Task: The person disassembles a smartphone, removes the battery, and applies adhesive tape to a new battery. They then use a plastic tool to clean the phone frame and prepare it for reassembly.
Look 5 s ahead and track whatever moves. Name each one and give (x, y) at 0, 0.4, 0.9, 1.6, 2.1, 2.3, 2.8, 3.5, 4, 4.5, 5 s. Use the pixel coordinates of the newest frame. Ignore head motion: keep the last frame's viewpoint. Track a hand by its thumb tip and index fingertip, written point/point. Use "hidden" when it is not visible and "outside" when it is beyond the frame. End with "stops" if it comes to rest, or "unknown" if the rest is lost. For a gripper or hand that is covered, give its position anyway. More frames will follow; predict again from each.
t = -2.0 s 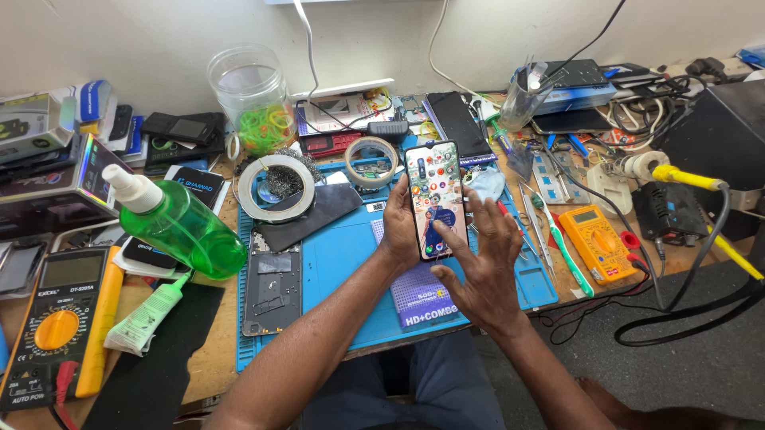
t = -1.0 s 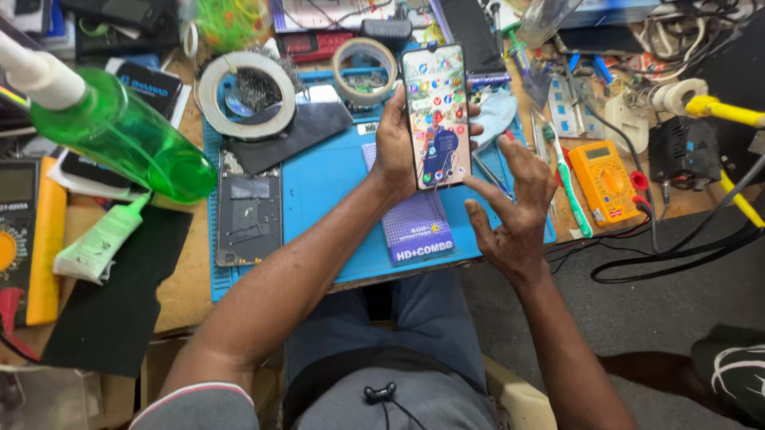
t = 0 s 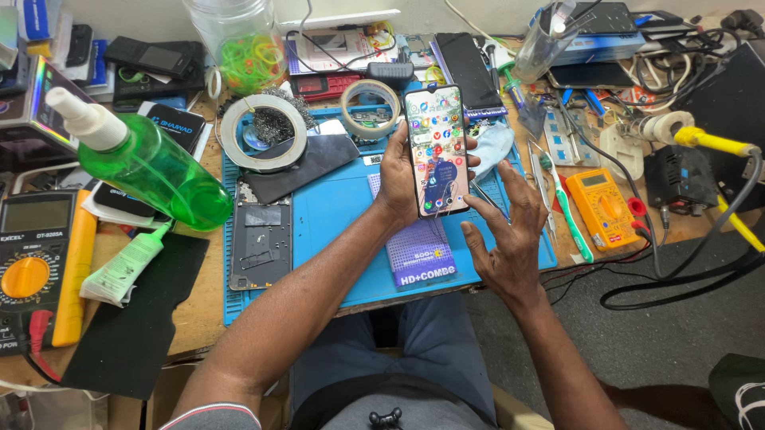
smartphone body with open back: (436, 150) (433, 157) (433, 160) (433, 155) (435, 154) (434, 155) (433, 159) (433, 156) (437, 159) (437, 161) (443, 168)
teal-backed display panel with orange flex cable: (436, 150) (433, 157) (433, 160) (433, 155) (435, 154) (434, 155) (433, 159) (433, 156) (437, 159) (437, 161) (441, 168)
left hand: (401, 121)/(460, 122) (398, 130)/(455, 128) (398, 132)/(455, 133) (400, 129)/(457, 127) (400, 128)/(457, 128) (399, 126)/(458, 127) (398, 129)/(456, 130) (398, 129)/(458, 128) (403, 122)/(464, 128) (446, 142)/(446, 130) (447, 147)/(448, 138)
right hand: (461, 224)/(466, 198) (445, 242)/(448, 220) (450, 227)/(471, 187) (441, 241)/(449, 218) (442, 233)/(464, 187) (445, 230)/(466, 190) (448, 227)/(468, 188) (443, 231)/(465, 192) (467, 192)/(480, 169) (453, 187)/(457, 171) (469, 174)/(466, 167)

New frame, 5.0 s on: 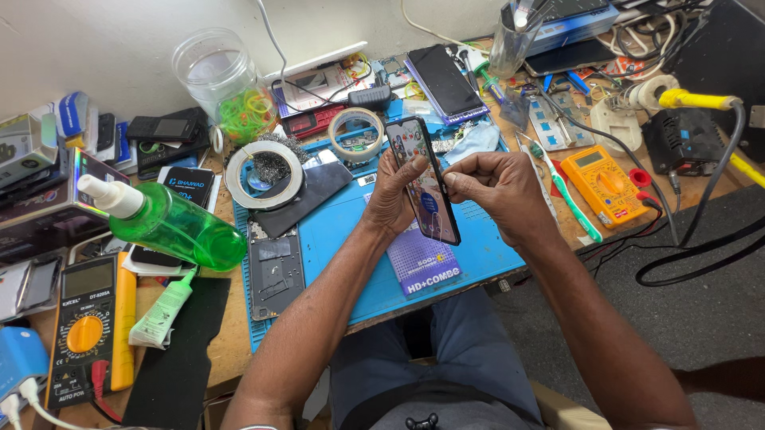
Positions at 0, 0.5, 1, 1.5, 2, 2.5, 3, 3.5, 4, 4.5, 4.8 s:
smartphone body with open back: (424, 180) (422, 184) (420, 183) (426, 171) (426, 164) (429, 165) (429, 166) (433, 165) (426, 161) (417, 149) (416, 162)
silver phone battery: hidden hidden hidden hidden (428, 174) (429, 177) (430, 179) (433, 177) (426, 173) (427, 165) (453, 154)
left hand: (423, 161)/(425, 151) (422, 163)/(424, 151) (421, 163)/(424, 152) (411, 136)/(416, 124) (391, 149)/(444, 134) (398, 151)/(445, 145) (403, 155)/(445, 154) (405, 149)/(451, 145) (394, 145)/(447, 136) (393, 144)/(442, 140) (387, 143)/(435, 135)
right hand: (450, 181)/(446, 175) (446, 183)/(445, 180) (455, 189)/(445, 181) (450, 187)/(447, 171) (450, 161)/(442, 139) (447, 135)/(436, 107) (444, 139)/(438, 118) (451, 136)/(440, 106) (451, 145)/(457, 138) (457, 158)/(462, 164) (495, 138)/(481, 133)

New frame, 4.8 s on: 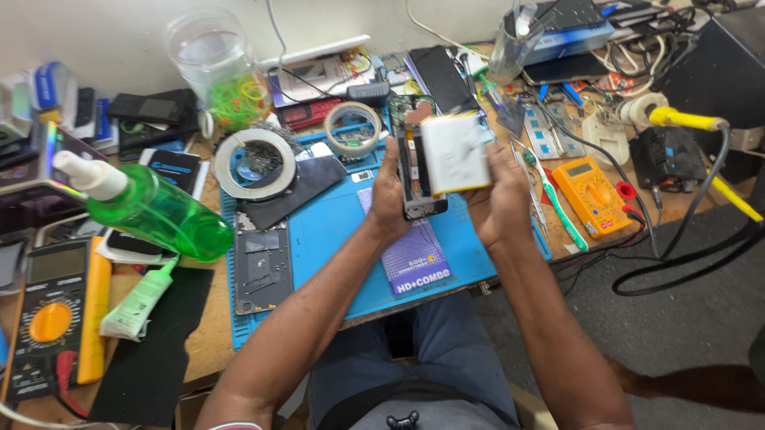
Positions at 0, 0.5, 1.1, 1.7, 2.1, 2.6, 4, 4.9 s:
smartphone body with open back: (416, 159) (423, 167) (428, 169) (425, 172) (427, 176) (431, 172) (434, 160) (419, 149)
silver phone battery: (455, 153) (499, 182) (512, 189) stops
left hand: (388, 137)/(436, 133) (389, 141)/(445, 136) (402, 151)/(438, 150) (404, 154)/(442, 151) (411, 154)/(447, 151) (411, 152)/(451, 156) (415, 152)/(435, 127) (376, 141)/(425, 131)
right hand: (497, 140)/(482, 134) (502, 175)/(508, 147) (427, 139)/(417, 110) (425, 151)/(422, 122) (428, 151)/(425, 123) (434, 143)/(434, 112) (450, 135)/(459, 108) (424, 202)/(457, 155)

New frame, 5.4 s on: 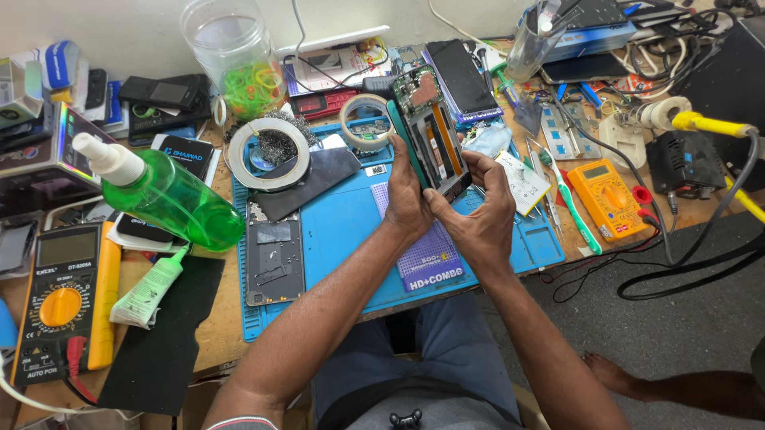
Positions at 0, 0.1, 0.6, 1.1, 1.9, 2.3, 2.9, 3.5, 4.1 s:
smartphone body with open back: (432, 135) (438, 128) (504, 127) (480, 165) stops
teal-backed display panel with orange flex cable: (404, 141) (412, 148) (415, 111) (371, 146) (402, 282) (412, 262) (393, 264) (409, 266) (408, 270)
left hand: (390, 141)/(444, 130) (394, 140)/(454, 136) (417, 128)/(430, 103) (368, 172)/(357, 108) (302, 335)/(318, 256) (402, 235)/(393, 196) (389, 200)/(391, 200) (394, 199)/(399, 195) (397, 204)/(402, 194)
right hand: (428, 194)/(465, 158) (433, 184)/(468, 148) (497, 173)/(533, 143) (514, 217)/(520, 206) (444, 223)/(435, 197) (416, 207)/(413, 185) (521, 225)/(522, 217) (544, 233)/(557, 229) (461, 209)/(463, 203)

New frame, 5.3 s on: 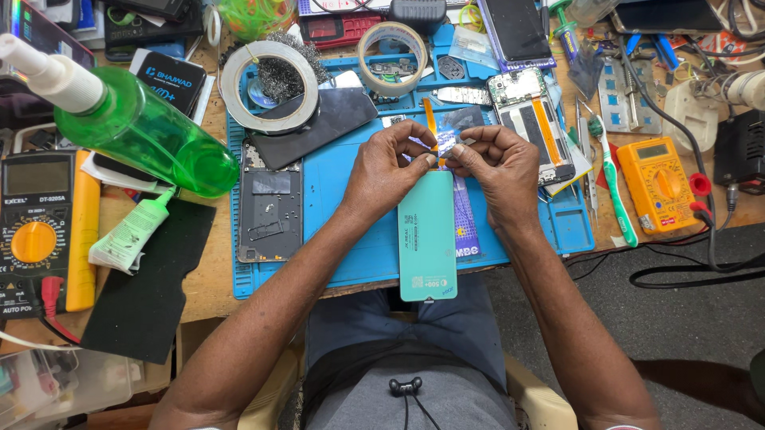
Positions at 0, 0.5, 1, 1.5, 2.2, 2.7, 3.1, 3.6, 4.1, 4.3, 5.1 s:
teal-backed display panel with orange flex cable: (427, 234) (426, 235) (428, 234) (428, 233) (430, 232) (431, 231) (427, 225) (434, 231) (426, 185) (413, 195) (430, 236)
left hand: (434, 162)/(432, 145) (434, 161)/(433, 145) (424, 158)/(431, 146) (422, 169)/(433, 143) (425, 181)/(432, 136) (426, 177)/(429, 135) (420, 170)/(421, 135) (421, 167)/(424, 147) (396, 179)/(417, 148) (379, 182)/(403, 149) (413, 225)/(436, 180)
right hand: (457, 148)/(462, 135) (455, 150)/(460, 137) (450, 155)/(456, 141) (444, 157)/(449, 138) (477, 148)/(486, 135) (453, 154)/(454, 133) (493, 145)/(484, 124) (460, 189)/(458, 154) (413, 257)/(423, 188) (428, 366)/(411, 321) (473, 137)/(471, 127)

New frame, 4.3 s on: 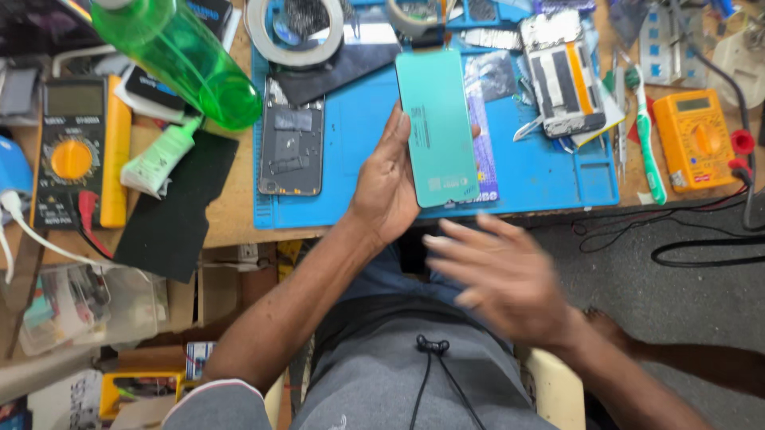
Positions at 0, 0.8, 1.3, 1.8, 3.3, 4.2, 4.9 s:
teal-backed display panel with orange flex cable: (438, 128) (455, 166) (448, 164) (447, 171) (445, 170) (441, 168) (439, 169)
left hand: (403, 110)/(430, 79) (438, 150)/(464, 109) (423, 153)/(447, 118) (427, 164)/(449, 128) (407, 131)/(465, 122) (402, 134)/(456, 121) (408, 143)/(452, 142)
right hand: (445, 296)/(429, 255) (509, 54)/(507, 44) (478, 143)/(476, 130) (474, 139)/(475, 120) (496, 74)/(495, 67) (471, 96)/(472, 75) (471, 133)/(461, 120)

